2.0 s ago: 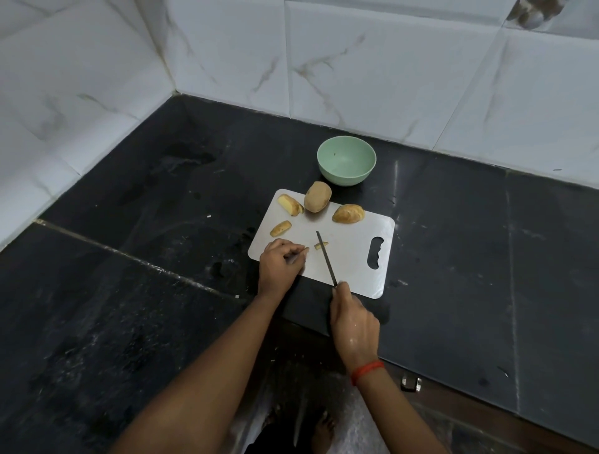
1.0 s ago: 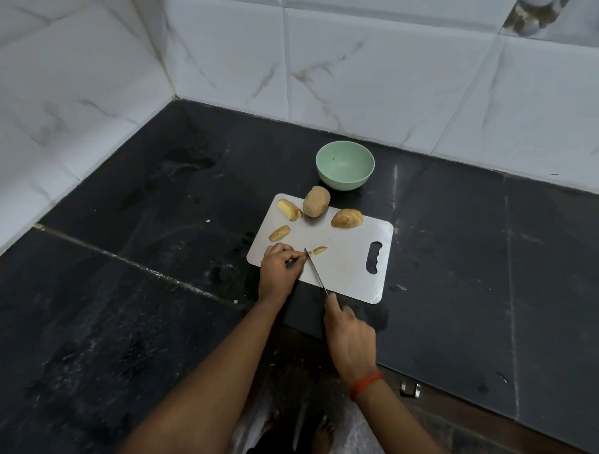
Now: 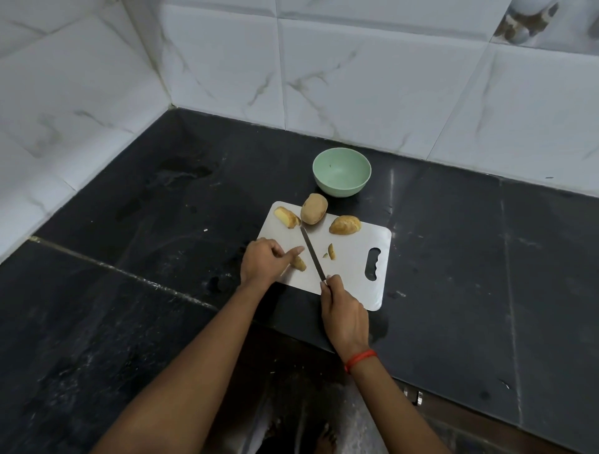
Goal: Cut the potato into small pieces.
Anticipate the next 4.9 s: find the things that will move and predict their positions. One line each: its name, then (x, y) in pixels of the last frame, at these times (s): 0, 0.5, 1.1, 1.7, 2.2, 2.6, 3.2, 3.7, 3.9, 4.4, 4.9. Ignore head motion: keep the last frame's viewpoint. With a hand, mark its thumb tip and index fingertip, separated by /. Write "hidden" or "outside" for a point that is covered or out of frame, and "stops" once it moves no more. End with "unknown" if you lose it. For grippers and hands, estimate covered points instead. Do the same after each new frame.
kitchen knife: (316, 263) (311, 260) (300, 263) (298, 258) (317, 295) (339, 251) (335, 252) (314, 263) (309, 269) (317, 283) (307, 272)
potato slice with brown skin: (297, 262) (296, 262) (294, 260) (295, 256) (295, 257) (296, 258) (306, 250) (299, 263) (299, 262) (300, 262) (297, 266)
left hand: (300, 249)/(283, 258) (298, 267)/(292, 253) (292, 266)/(292, 260) (294, 264)/(293, 262) (292, 263)/(292, 260) (299, 269)/(293, 247) (311, 256)/(298, 253) (296, 268)/(290, 267) (295, 269)/(291, 267) (294, 269)/(290, 270) (296, 268)/(293, 265)
right hand: (325, 284)/(330, 291) (321, 279)/(326, 288) (311, 299)/(314, 292) (311, 295)/(310, 274) (333, 350)/(333, 331) (347, 273)/(346, 273) (345, 273)/(346, 275) (326, 285)/(330, 290) (318, 289)/(326, 295) (332, 322)/(334, 314) (316, 294)/(323, 298)

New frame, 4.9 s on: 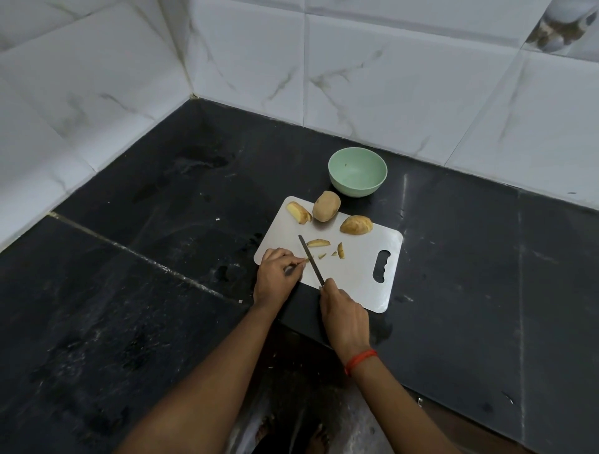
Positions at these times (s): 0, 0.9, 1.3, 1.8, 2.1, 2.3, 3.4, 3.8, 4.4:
kitchen knife: (315, 269) (312, 270) (327, 282) (336, 280) (348, 272) (338, 267) (320, 259) (323, 266) (321, 274)
potato strip with brown skin: (318, 243) (318, 243) (318, 243) (318, 243) (319, 243) (316, 246) (305, 246) stops
pile of chopped potato bits: hidden (326, 255) (326, 255) (335, 253) (342, 250) stops
left hand: (304, 264)/(302, 261) (301, 263)/(299, 260) (293, 255)/(295, 238) (281, 241)/(279, 238) (317, 241)/(314, 231) (316, 244)/(312, 241) (305, 249)/(300, 250) stops
right hand: (323, 290)/(329, 295) (320, 297)/(324, 298) (334, 313)/(340, 322) (342, 305)/(348, 314) (354, 298)/(358, 307) (346, 291)/(350, 301) (328, 281)/(334, 286) (331, 294)/(335, 298) (334, 317)/(335, 301)

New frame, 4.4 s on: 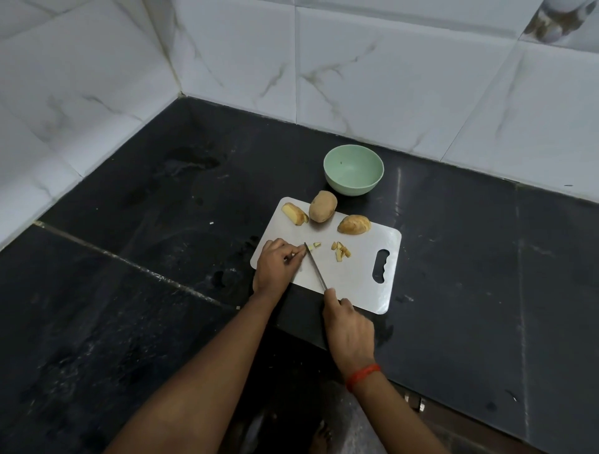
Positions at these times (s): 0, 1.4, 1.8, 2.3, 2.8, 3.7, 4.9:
kitchen knife: (320, 276) (321, 272) (312, 266) (318, 278) (341, 266) (342, 244) (340, 245)
sliced yellow potato chunk: (294, 213) (294, 213) (294, 213) (294, 213) (294, 213) (293, 212) (291, 258)
left hand: (303, 249)/(299, 257) (300, 255)/(299, 250) (299, 253)/(298, 255) (291, 247)/(297, 237) (289, 241)/(280, 230) (300, 225)/(287, 199) (276, 259)/(297, 248)
right hand: (334, 320)/(335, 304) (328, 298)/(334, 306) (323, 299)/(324, 295) (325, 308)/(331, 314) (346, 289)/(350, 299) (348, 269)/(348, 271) (347, 270)/(348, 274)

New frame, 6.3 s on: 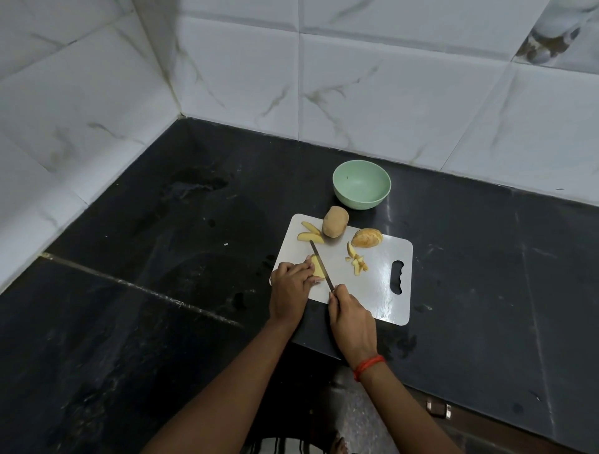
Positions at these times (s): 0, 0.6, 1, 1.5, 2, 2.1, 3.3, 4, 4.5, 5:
kitchen knife: (326, 274) (323, 273) (323, 272) (326, 279) (342, 310) (339, 294) (345, 310) (361, 269) (344, 276) (326, 282)
sliced yellow potato chunk: (317, 268) (315, 267) (316, 267) (315, 266) (317, 267) (318, 268) (318, 268) (319, 253) stops
left hand: (316, 278)/(311, 270) (318, 277)/(313, 272) (317, 277)/(313, 272) (315, 277)/(311, 269) (314, 278)/(309, 267) (313, 278)/(307, 266) (313, 275)/(307, 262) (326, 256)/(307, 243) (311, 276)/(306, 271) (307, 278)/(307, 271)
right hand: (334, 295)/(338, 303) (330, 298)/(334, 303) (330, 297)/(334, 300) (339, 308)/(335, 297) (350, 345)/(355, 353) (347, 326)/(350, 332) (355, 341)/(361, 349) (368, 293)/(370, 295) (356, 299)/(356, 302) (336, 302)/(343, 308)

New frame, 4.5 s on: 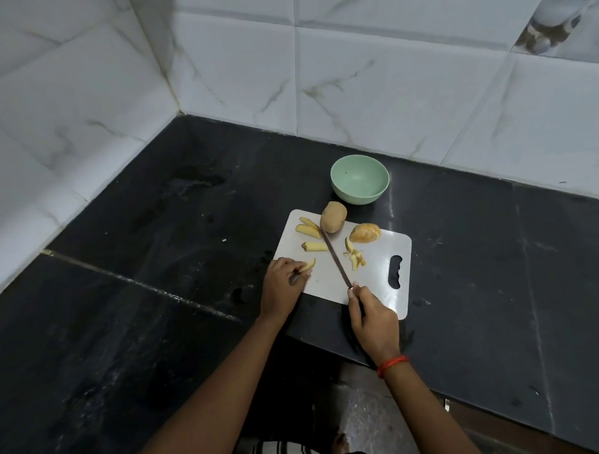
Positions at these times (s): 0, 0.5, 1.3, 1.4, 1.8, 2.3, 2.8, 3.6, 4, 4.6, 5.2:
kitchen knife: (342, 271) (323, 277) (322, 282) (321, 283) (324, 285) (316, 278) (327, 286) (322, 296) (364, 261) (371, 260) (372, 261)
left hand: (308, 271)/(304, 266) (305, 273)/(305, 266) (308, 271)/(306, 266) (307, 270)/(305, 266) (306, 275)/(305, 268) (307, 271)/(305, 267) (303, 272)/(300, 269) (304, 269)/(302, 267) (301, 273)/(301, 263) (325, 257)/(326, 245) (315, 260)/(314, 251)
right hand: (353, 293)/(354, 296) (334, 297)/(340, 303) (333, 304)/(338, 308) (332, 312)/(335, 310) (333, 317)/(338, 320) (325, 300)/(330, 306) (334, 314)/(339, 321) (332, 323)/(336, 324) (375, 283)/(375, 289) stops

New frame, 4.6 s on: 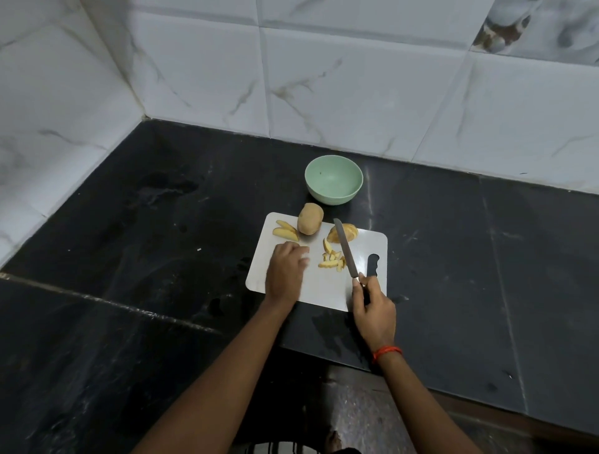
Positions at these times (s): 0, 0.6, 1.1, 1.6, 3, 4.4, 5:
kitchen knife: (349, 260) (350, 261) (349, 260) (313, 270) (296, 282) (293, 284) (302, 290)
sliced yellow potato chunk: (301, 247) (299, 258) (300, 258) (278, 270) stops
left hand: (303, 260)/(304, 248) (294, 264)/(293, 255) (299, 267)/(294, 261) (280, 273)/(277, 272) (281, 271)/(281, 268) (278, 273)/(277, 270) (281, 272)/(277, 265)
right hand: (358, 282)/(358, 288) (358, 283)/(358, 288) (358, 283)/(358, 287) (324, 293)/(329, 299) (306, 308)/(311, 311) (301, 309)/(307, 315) (308, 322)/(315, 328)

